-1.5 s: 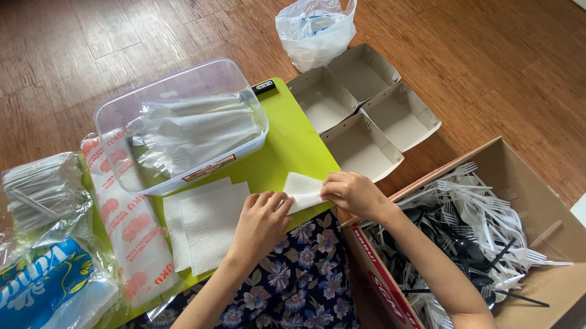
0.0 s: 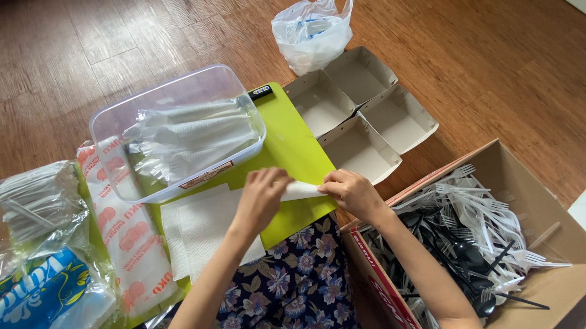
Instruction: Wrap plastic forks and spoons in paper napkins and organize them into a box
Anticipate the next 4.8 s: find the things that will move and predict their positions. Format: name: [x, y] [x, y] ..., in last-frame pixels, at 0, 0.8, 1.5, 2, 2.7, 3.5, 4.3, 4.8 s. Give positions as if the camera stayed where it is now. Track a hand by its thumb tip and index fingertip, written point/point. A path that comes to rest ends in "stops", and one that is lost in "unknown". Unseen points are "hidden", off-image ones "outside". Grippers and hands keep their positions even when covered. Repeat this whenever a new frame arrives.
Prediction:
white napkin roll with plastic cutlery: [297, 191] [294, 196] [289, 214] [290, 222] [300, 236] [311, 243] stops
left hand: [285, 187]/[289, 184] [295, 208]/[297, 196] [325, 264]/[321, 247] [324, 243]/[316, 218] [298, 247]/[312, 220] [313, 257]/[307, 239] [316, 263]/[302, 244] [308, 253]/[306, 241]
right hand: [325, 191]/[325, 194] [322, 203]/[321, 202] [329, 217]/[324, 215] [329, 232]/[330, 233] [318, 273]/[321, 266] [316, 273]/[310, 256] [316, 255]/[316, 241] [313, 255]/[311, 231]

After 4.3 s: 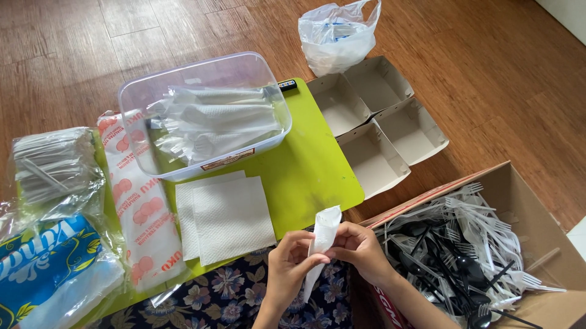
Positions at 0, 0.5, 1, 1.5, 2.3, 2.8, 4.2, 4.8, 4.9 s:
white napkin roll with plastic cutlery: [320, 245] [323, 243] [325, 244] [319, 247] [268, 221] [272, 220] [246, 295] [271, 257] [295, 209]
left hand: [329, 260]/[316, 240] [321, 250]/[319, 237] [318, 251]/[320, 234] [313, 261]/[313, 247] [179, 268]/[145, 242] [179, 268]/[152, 241] [216, 237]/[213, 237] [232, 211]/[229, 194] [245, 217]/[238, 190]
right hand: [327, 252]/[328, 239] [324, 252]/[323, 229] [326, 250]/[324, 230] [321, 258]/[319, 242] [272, 224]/[267, 205] [278, 218]/[274, 202] [276, 326]/[264, 324] [272, 262]/[272, 250] [292, 226]/[291, 200]

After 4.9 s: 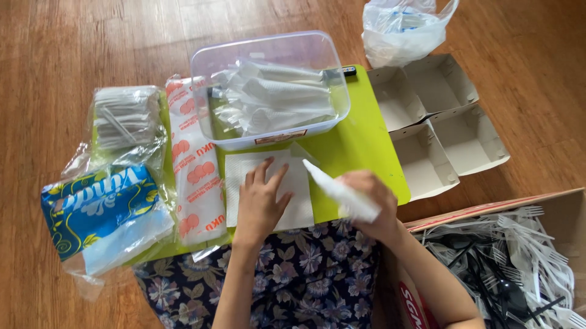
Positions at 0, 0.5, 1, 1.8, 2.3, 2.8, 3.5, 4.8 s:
white napkin roll with plastic cutlery: [344, 193] [360, 146] [353, 149] [339, 169] [338, 166] [335, 170] [338, 172] [317, 199]
clear plastic sleeve: [282, 178] [276, 170] [202, 219] [285, 217] [296, 220] [295, 225] [292, 232] [302, 233]
left hand: [289, 193]/[286, 166] [264, 187]/[269, 170] [189, 252]/[164, 238] [282, 215]/[285, 207] [289, 218]/[293, 209] [293, 220]/[295, 215] [295, 221]/[294, 217] [307, 226]/[294, 196]
right hand: [339, 209]/[342, 183] [363, 152]/[363, 142] [358, 155]/[361, 142] [356, 164]/[351, 155] [351, 163]/[349, 154] [347, 169]/[345, 159] [351, 170]/[349, 161] [324, 200]/[320, 183]

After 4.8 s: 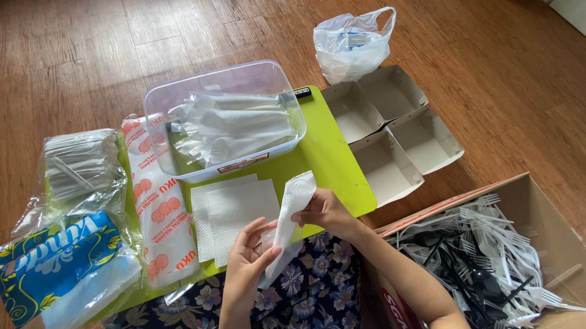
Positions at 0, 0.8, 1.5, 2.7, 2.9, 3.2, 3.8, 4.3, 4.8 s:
white napkin roll with plastic cutlery: [287, 221] [281, 232] [278, 253] [268, 266] [266, 270] [264, 274] [254, 203] [224, 99] [239, 110]
clear plastic sleeve: [277, 258] [279, 269] [276, 269] [266, 274] [263, 277] [258, 282] [252, 206] [222, 101] [237, 112]
left hand: [280, 250]/[266, 220] [278, 246]/[277, 246] [273, 239]/[272, 219] [274, 244]/[269, 225] [274, 246]/[271, 225] [272, 249]/[272, 230] [256, 184]/[251, 179] [175, 90]/[170, 83] [219, 128]/[198, 107]
right hand: [294, 220]/[289, 205] [286, 237]/[278, 193] [279, 232]/[266, 221] [274, 248]/[264, 228] [276, 251]/[267, 232] [276, 252]/[267, 236] [281, 239]/[291, 180] [288, 224]/[293, 174] [289, 221]/[290, 175]

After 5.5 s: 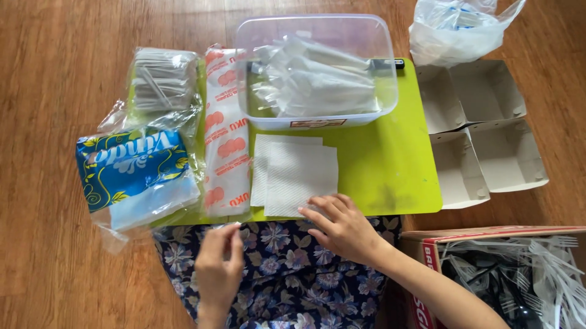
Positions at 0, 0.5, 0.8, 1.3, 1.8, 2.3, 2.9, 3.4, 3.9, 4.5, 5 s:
square white paper napkin: [301, 180] [312, 180] [392, 160] [398, 161] [367, 178] [369, 177] [377, 177] [371, 174] [372, 176] [379, 172] [380, 172]
square white paper napkin: [287, 172] [287, 172] [287, 172] [287, 172] [287, 172] [287, 172] [287, 172] [295, 174] [298, 178] [292, 184] [298, 194]
left hand: [237, 236]/[239, 228] [283, 224]/[268, 197] [281, 224]/[271, 200] [283, 225]/[270, 201] [311, 232]/[302, 207] [382, 254]/[391, 245] [360, 207]/[354, 180] [349, 205]/[345, 181] [330, 211]/[331, 191] [311, 222]/[301, 196] [303, 214]/[301, 207]
right hand: [309, 230]/[301, 209] [333, 211]/[328, 201] [450, 168]/[445, 165] [411, 197]/[400, 192] [377, 217]/[377, 210] [374, 210]/[384, 190] [384, 204]/[391, 186] [385, 203]/[390, 182] [388, 202]/[392, 179] [392, 202]/[399, 178] [391, 203]/[398, 179]

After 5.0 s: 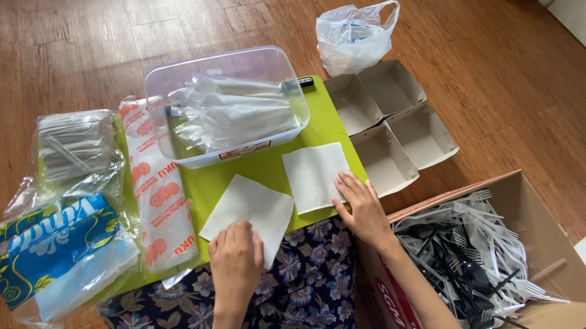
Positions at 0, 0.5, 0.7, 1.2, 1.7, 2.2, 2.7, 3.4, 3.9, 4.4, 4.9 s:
square white paper napkin: [247, 218] [234, 211] [238, 206] stops
left hand: [256, 236]/[252, 230] [272, 233]/[255, 210] [270, 230]/[264, 215] [267, 230]/[264, 221] [431, 228]/[433, 223] [431, 210]/[423, 206] [441, 215]/[443, 214] [428, 220]/[432, 215] [443, 230]/[445, 218] [439, 225]/[451, 223] [457, 226]/[483, 224]
right hand: [333, 202]/[334, 179] [332, 204]/[332, 180] [324, 213]/[323, 181] [323, 213]/[324, 180] [442, 234]/[458, 211] [509, 254]/[511, 245] [477, 261]/[478, 252] [456, 250]/[459, 237] [452, 250]/[451, 239] [471, 242]/[469, 241] [483, 239]/[486, 235]

